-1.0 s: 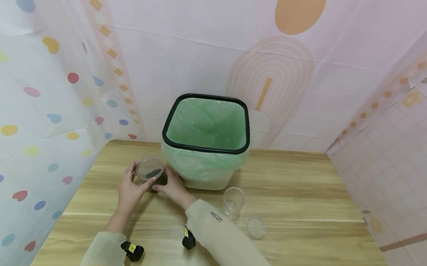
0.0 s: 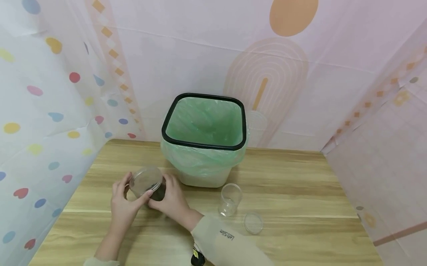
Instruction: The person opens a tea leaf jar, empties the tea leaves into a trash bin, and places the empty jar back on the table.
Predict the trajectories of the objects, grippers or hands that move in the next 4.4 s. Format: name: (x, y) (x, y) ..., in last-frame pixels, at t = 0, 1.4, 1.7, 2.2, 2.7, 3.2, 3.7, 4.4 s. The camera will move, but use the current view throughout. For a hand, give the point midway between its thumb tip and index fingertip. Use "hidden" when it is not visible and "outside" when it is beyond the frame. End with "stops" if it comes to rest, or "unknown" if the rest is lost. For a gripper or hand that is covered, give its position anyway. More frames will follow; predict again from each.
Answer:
clear plastic jar of tea leaves: (151, 187) (184, 209) (194, 212) (204, 213) (200, 210) (207, 212) stops
clear plastic tea jar lid: (146, 181) (182, 200) (195, 201) (205, 205) (210, 205) (218, 209) (221, 210) (222, 212)
left hand: (134, 182) (164, 206) (175, 208) (188, 209) (192, 209) (200, 212) stops
right hand: (145, 186) (179, 206) (190, 208) (201, 210) (207, 207) (207, 202) (208, 201) (206, 205)

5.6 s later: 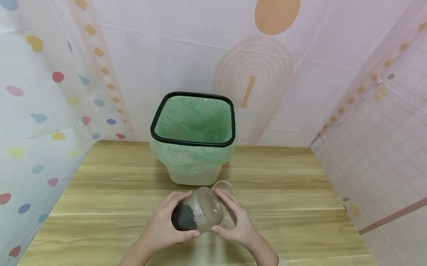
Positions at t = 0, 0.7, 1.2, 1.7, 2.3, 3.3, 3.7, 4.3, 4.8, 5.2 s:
clear plastic tea jar lid: (209, 207) (212, 205) (218, 215) (209, 204) (212, 206) stops

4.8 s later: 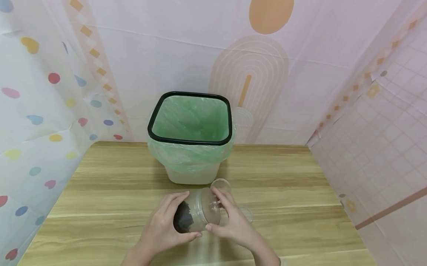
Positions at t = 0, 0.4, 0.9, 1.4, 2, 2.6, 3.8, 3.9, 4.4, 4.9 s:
clear plastic jar of tea leaves: (193, 212) (193, 211) (193, 212) (189, 215) (170, 208) (153, 204) (149, 204) stops
clear plastic tea jar lid: (209, 208) (210, 206) (212, 207) (212, 206) (212, 207) (194, 220) (183, 225) stops
left hand: (187, 212) (186, 210) (187, 212) (183, 214) (163, 208) (145, 203) (141, 203) stops
right hand: (199, 203) (199, 202) (197, 202) (200, 203) (200, 206) (181, 220) (171, 223) stops

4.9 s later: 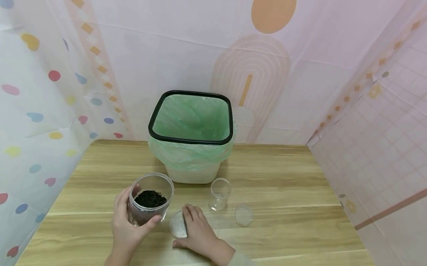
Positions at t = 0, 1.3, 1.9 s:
clear plastic jar of tea leaves: (150, 201) (146, 190) (137, 172)
left hand: (142, 200) (138, 187) (128, 171)
right hand: (169, 222) (208, 153) (221, 131)

